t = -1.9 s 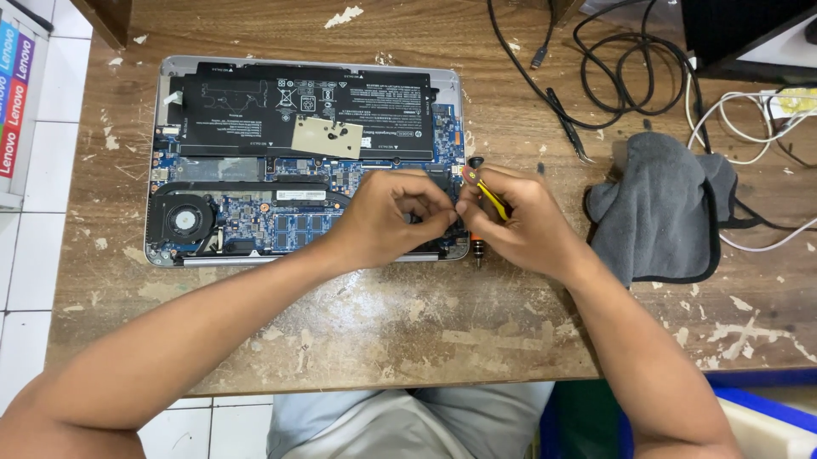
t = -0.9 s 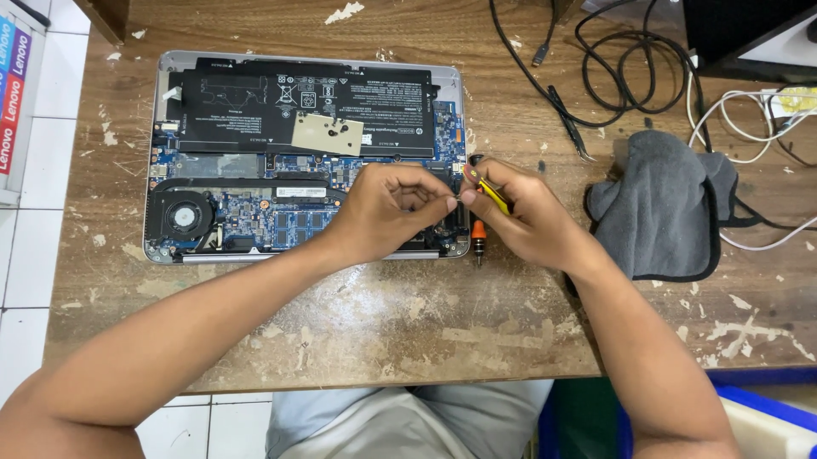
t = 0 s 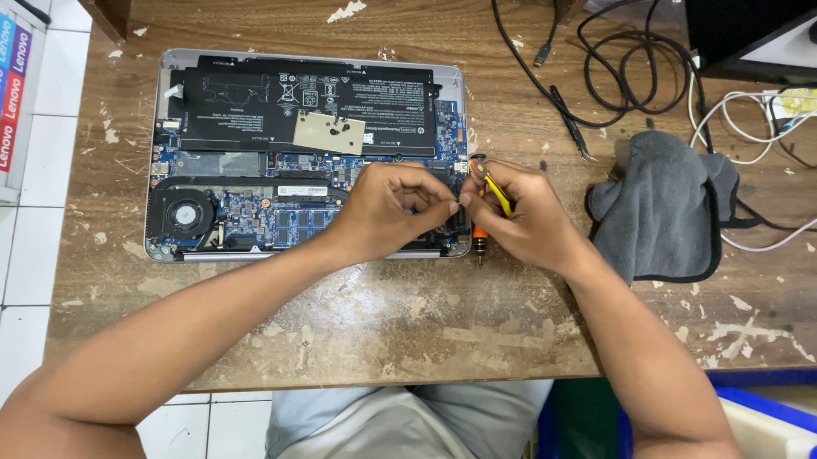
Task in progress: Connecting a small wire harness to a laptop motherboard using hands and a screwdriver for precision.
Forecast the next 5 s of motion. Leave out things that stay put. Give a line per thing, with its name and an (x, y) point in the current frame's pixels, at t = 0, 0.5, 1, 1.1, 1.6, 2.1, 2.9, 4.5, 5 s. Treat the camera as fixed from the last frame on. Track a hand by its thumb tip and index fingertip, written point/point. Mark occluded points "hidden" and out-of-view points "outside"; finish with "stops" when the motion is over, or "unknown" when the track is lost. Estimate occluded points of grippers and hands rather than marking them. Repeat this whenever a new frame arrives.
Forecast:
yellow toothbrush: (507, 208) (507, 207) (505, 207) (504, 207) (508, 207) (517, 188) (493, 175) stops
small black wire harness: (458, 203) (457, 201) (457, 199) (457, 199) (456, 198) (455, 203) (442, 186) (443, 201) (446, 199)
left hand: (453, 208)/(457, 204) (450, 207)/(454, 205) (451, 204)/(456, 202) (450, 203)/(456, 202) (450, 201)/(453, 204) (447, 203)/(453, 206) (437, 188)/(438, 185) (435, 203)/(440, 200) (440, 206)/(442, 205)
right hand: (463, 197)/(464, 204) (460, 194)/(462, 202) (457, 197)/(467, 205) (459, 201)/(466, 209) (459, 199)/(467, 207) (480, 173)/(478, 166) (478, 123)/(479, 101) unknown

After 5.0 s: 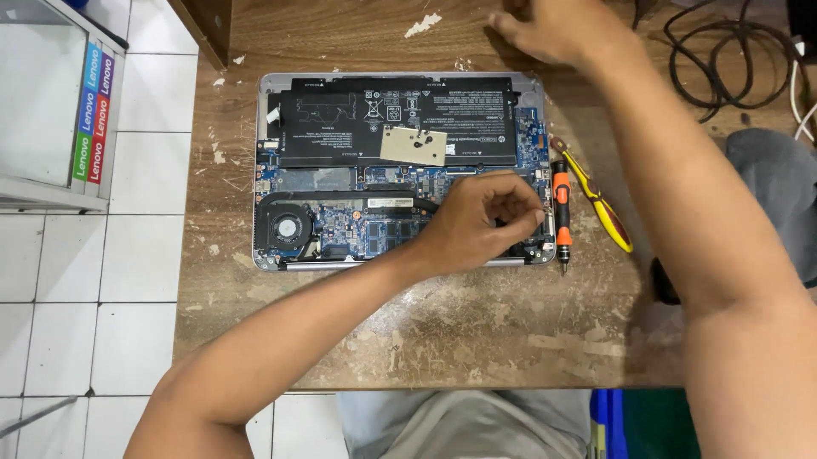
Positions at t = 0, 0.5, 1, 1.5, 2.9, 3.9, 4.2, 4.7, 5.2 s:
yellow toothbrush: (596, 199) (607, 206) (660, 208) (671, 207) (696, 201) (667, 197) (656, 210) (648, 206) (663, 198)
right hand: (503, 33)/(522, 34) (577, 181)/(576, 173) (587, 197)/(586, 201) (563, 201)/(582, 208) (574, 193)/(597, 201) (562, 192)/(587, 197) (558, 204)/(578, 212) (553, 208)/(585, 213) (564, 195)/(600, 206)

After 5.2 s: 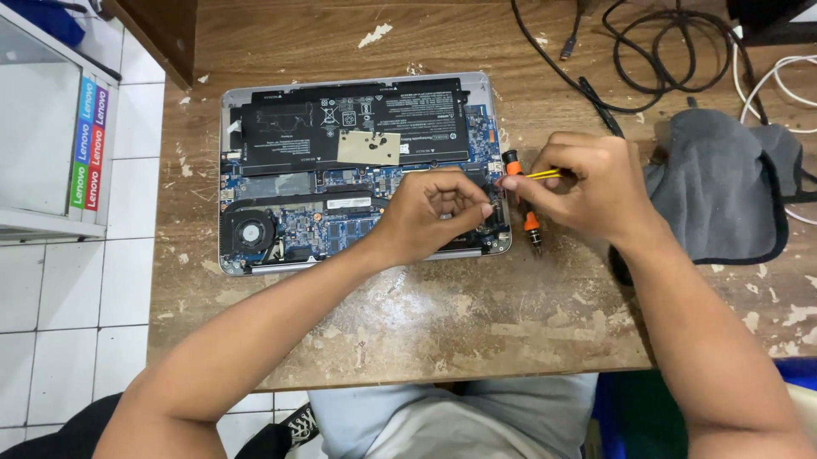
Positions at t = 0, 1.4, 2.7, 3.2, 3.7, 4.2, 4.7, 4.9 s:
yellow toothbrush: (558, 172) (550, 178) (565, 171) (559, 184) (551, 190) (553, 177) (557, 173) (554, 181)
right hand: (502, 184)/(539, 192) (497, 177)/(531, 192) (505, 177)/(541, 186) (502, 191)/(534, 198) (496, 196)/(522, 201) (497, 184)/(527, 189) (500, 178)/(529, 185) (500, 186)/(526, 197)

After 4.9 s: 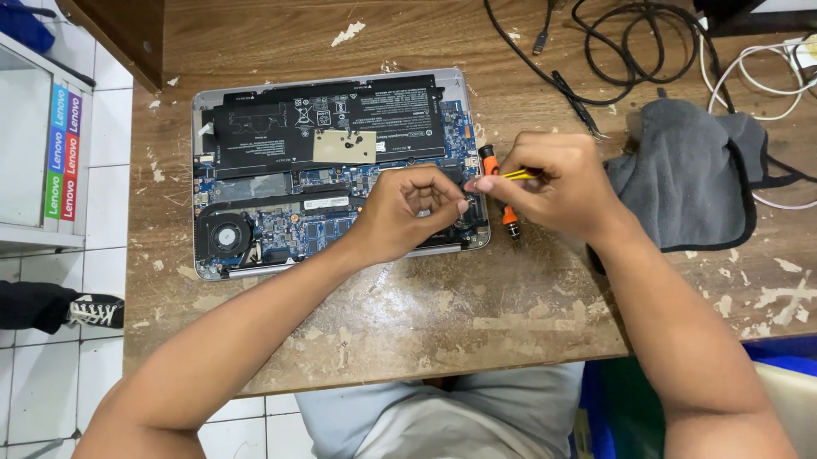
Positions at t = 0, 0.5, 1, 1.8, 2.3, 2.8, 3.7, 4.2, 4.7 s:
yellow toothbrush: (529, 172) (524, 180) (531, 174) (531, 177) (530, 181) (527, 189) (527, 195) (531, 196) (536, 193)
small black wire harness: (467, 200) (468, 201) (470, 200) (468, 200) (465, 201) (467, 210) (471, 218) stops
left hand: (462, 206)/(465, 203) (465, 208)/(467, 203) (466, 209)/(470, 203) (464, 205)/(467, 199) (463, 205)/(466, 199) (466, 216)/(469, 207) (468, 219)/(472, 215) (467, 217)/(471, 213) (472, 222)/(474, 220)
right hand: (475, 179)/(502, 189) (472, 191)/(498, 199) (478, 188)/(507, 192) (483, 194)/(513, 194) (484, 199)/(515, 196) (482, 197)/(516, 202) (482, 208)/(511, 213) (482, 218)/(509, 216) (490, 211)/(522, 213)

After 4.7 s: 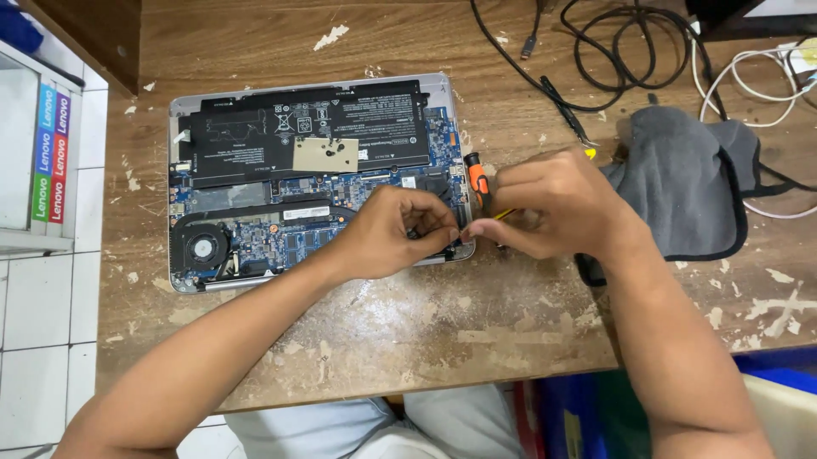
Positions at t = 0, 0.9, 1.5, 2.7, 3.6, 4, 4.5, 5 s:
yellow toothbrush: (520, 205) (518, 206) (498, 240) hidden (501, 202) (502, 197) (510, 199) (499, 218)
small black wire harness: (458, 233) (449, 207) stops
left hand: (455, 235)/(457, 233) (441, 211)/(445, 209) (439, 205)/(445, 204) (443, 213)/(446, 209) (443, 209)/(445, 203) stops
right hand: (473, 224)/(506, 225) (484, 197)/(489, 221) (462, 217)/(471, 235) (457, 208)/(467, 234) (464, 189)/(469, 209) (466, 183)/(473, 202) (472, 189)/(478, 207) (466, 196)/(469, 208)

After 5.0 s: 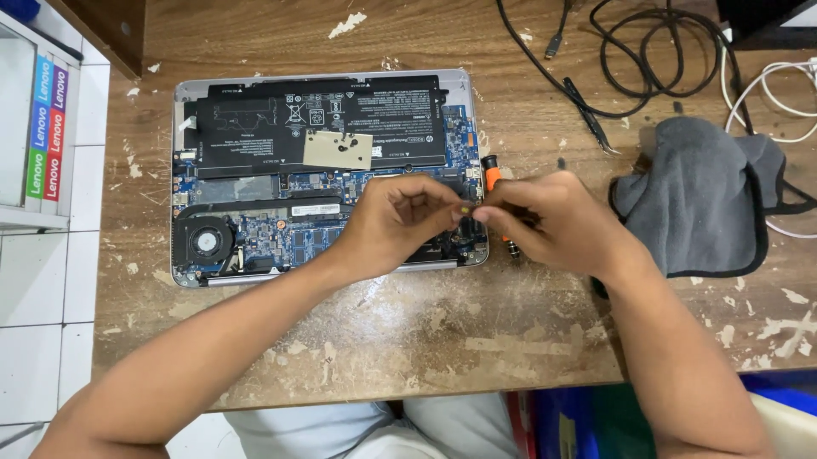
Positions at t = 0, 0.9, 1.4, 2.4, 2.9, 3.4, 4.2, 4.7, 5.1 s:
yellow toothbrush: (517, 226) (512, 235) (514, 232) (505, 233) (518, 227) (507, 231) (523, 208) stops
right hand: (484, 200)/(485, 213) (483, 192)/(484, 231) (484, 195)/(488, 233) (477, 194)/(482, 234) (492, 186)/(496, 224) (480, 189)/(482, 229) (508, 165)/(496, 203) (467, 205)/(464, 197) (470, 206)/(470, 203)

